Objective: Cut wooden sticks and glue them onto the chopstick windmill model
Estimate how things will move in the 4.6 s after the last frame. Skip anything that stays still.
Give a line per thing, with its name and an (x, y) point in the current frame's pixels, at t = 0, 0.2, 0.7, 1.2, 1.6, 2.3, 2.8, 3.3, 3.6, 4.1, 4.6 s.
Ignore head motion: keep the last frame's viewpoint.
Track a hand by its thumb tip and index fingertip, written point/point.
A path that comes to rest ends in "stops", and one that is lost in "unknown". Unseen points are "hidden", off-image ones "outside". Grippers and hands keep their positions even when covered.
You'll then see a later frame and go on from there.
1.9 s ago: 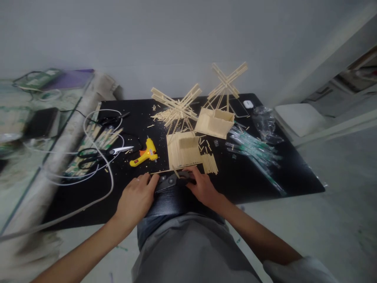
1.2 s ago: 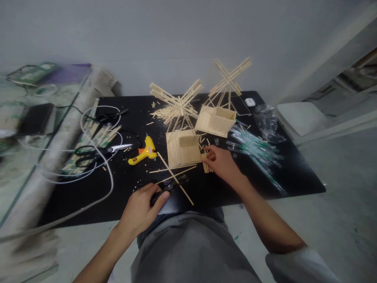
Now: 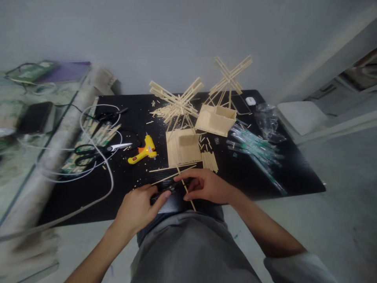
black cutting shears: (163, 189) (153, 183) (151, 155) (166, 165) (181, 172) (184, 172) (179, 170) (150, 163) (155, 172) (132, 162) (133, 163)
wooden stick: (186, 187) (187, 187) (173, 181) (176, 175) hidden hidden hidden (171, 171) (173, 175) (166, 171) (166, 173)
short wooden measuring stick: hidden hidden (187, 205) (193, 180) hidden hidden hidden (190, 177) (189, 177) (199, 165) (190, 177)
left hand: (167, 191)/(157, 200) (159, 188)/(145, 201) (165, 167)/(163, 168) (171, 171)/(169, 172) (174, 176)/(179, 170) (175, 177)/(180, 169) (173, 175)/(177, 168) (162, 169)/(162, 167) (165, 175)/(166, 176) (156, 167)/(155, 168) (156, 167)/(155, 168)
right hand: (184, 202)/(175, 181) (185, 200)/(176, 179) (183, 211)/(169, 197) (189, 182)/(188, 169) (180, 176)/(178, 175) (182, 174)/(181, 176) (186, 171)/(185, 173) (182, 178)/(186, 186) (183, 180)/(184, 186) (187, 170)/(190, 171) (180, 181)/(183, 187)

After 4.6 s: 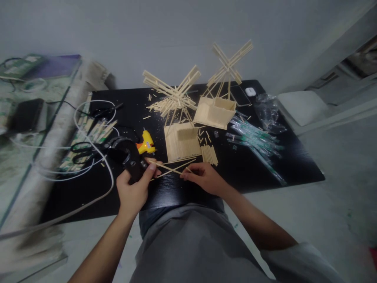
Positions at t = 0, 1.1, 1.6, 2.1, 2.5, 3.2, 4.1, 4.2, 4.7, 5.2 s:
black cutting shears: (131, 159) (171, 164) (182, 162) (181, 164) (180, 165) (165, 169) (169, 171) (169, 171) (157, 177) (159, 187)
wooden stick: (166, 167) hidden hidden hidden hidden (181, 165) (180, 165) (180, 165) (174, 173) (174, 173)
left hand: (155, 162)/(153, 163) (168, 168)/(169, 162) (174, 167)/(179, 163) (175, 169)/(180, 164) (176, 170)/(180, 166) (152, 176)/(155, 164) (149, 175)/(155, 174) (149, 175)/(155, 173) (161, 180)/(153, 181) (165, 184)/(158, 192)
right hand: (179, 175)/(182, 181) (181, 164)/(178, 166) (179, 168)/(177, 166) (180, 170)/(176, 170) (180, 172)/(177, 169) (182, 172)/(180, 156) (185, 171)/(181, 161) (185, 171)/(180, 161) (203, 159)/(203, 146) (202, 154)/(201, 146)

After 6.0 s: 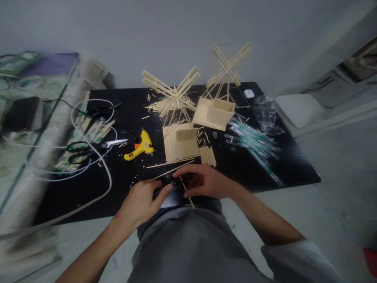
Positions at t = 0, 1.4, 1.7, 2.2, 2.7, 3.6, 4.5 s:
black cutting shears: (162, 188) (143, 172) (150, 174) (158, 173) (170, 174) stops
wooden stick: (173, 170) (160, 172) (164, 178) (187, 159) hidden hidden hidden
short wooden measuring stick: hidden (189, 178) (183, 178) (182, 182) stops
left hand: (170, 184)/(162, 197) (153, 182)/(147, 186) (161, 185)/(156, 189) (164, 179)/(161, 186) (169, 180)/(167, 175) (165, 183)/(163, 187) (164, 183)/(163, 186)
right hand: (183, 200)/(173, 177) (185, 180)/(183, 170) (178, 175)/(179, 166) (187, 162)/(181, 155) (181, 170)/(183, 176) (181, 169)/(185, 181) (181, 171)/(186, 184)

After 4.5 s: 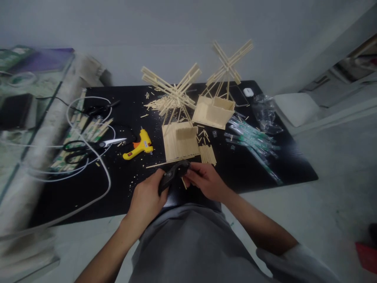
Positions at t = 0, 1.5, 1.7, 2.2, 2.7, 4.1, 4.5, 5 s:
black cutting shears: (172, 175) (171, 178) (171, 182) (169, 182) (153, 175) (151, 175) (150, 174) (147, 172)
wooden stick: hidden hidden hidden (207, 200) (201, 195) (210, 205) stops
left hand: (164, 182)/(163, 185) (162, 188)/(164, 189) (162, 192)/(167, 190) (168, 190)/(166, 193) (159, 177)/(167, 178) (161, 176)/(156, 186) (160, 176)/(155, 185) (156, 173)/(153, 183)
right hand: (182, 170)/(187, 183) (183, 171)/(183, 184) (187, 177)/(187, 192) (184, 175)/(184, 188) (180, 173)/(175, 174) (183, 175)/(180, 175) stops

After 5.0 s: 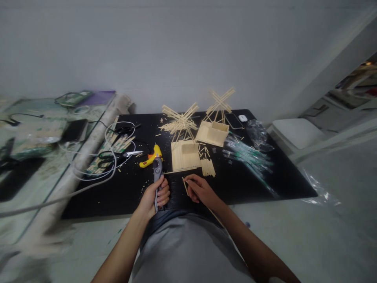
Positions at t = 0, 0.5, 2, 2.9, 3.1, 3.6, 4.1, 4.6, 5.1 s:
black cutting shears: (158, 176) (159, 177) (144, 155) (176, 164) (175, 166) (164, 170) (168, 167) (160, 176) (169, 178)
wooden stick: (211, 211) (210, 210) (167, 176) hidden hidden (178, 170) stops
left hand: (165, 176)/(162, 187) (166, 175)/(166, 184) (162, 161)/(158, 168) (177, 168)/(181, 167) (176, 169)/(179, 168) (178, 175)/(176, 174) (182, 175)/(177, 175) (157, 182)/(159, 174) (159, 183)/(164, 173)

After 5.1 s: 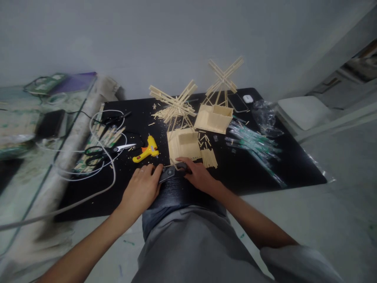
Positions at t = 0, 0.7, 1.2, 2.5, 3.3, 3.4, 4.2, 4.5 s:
black cutting shears: (167, 173) (167, 174) (156, 176) (158, 185) (143, 149) (152, 154) (177, 163) (177, 163)
wooden stick: (174, 165) (174, 164) (165, 163) (185, 184) (166, 174) (169, 174) hidden hidden
short wooden measuring stick: hidden hidden (187, 169) hidden (184, 185) (182, 181) hidden hidden
left hand: (155, 178)/(160, 167) (149, 178)/(157, 172) (158, 178)/(151, 177) (162, 183)/(150, 194) (159, 160)/(156, 164) (163, 162)/(161, 165) (172, 167)/(176, 165) (173, 167)/(176, 165)
right hand: (184, 173)/(174, 160) (183, 173)/(174, 161) (187, 175)/(186, 172) (182, 192)/(174, 173) (179, 189)/(180, 174) (175, 182)/(180, 175) (175, 170)/(174, 169) (176, 170)/(176, 170)

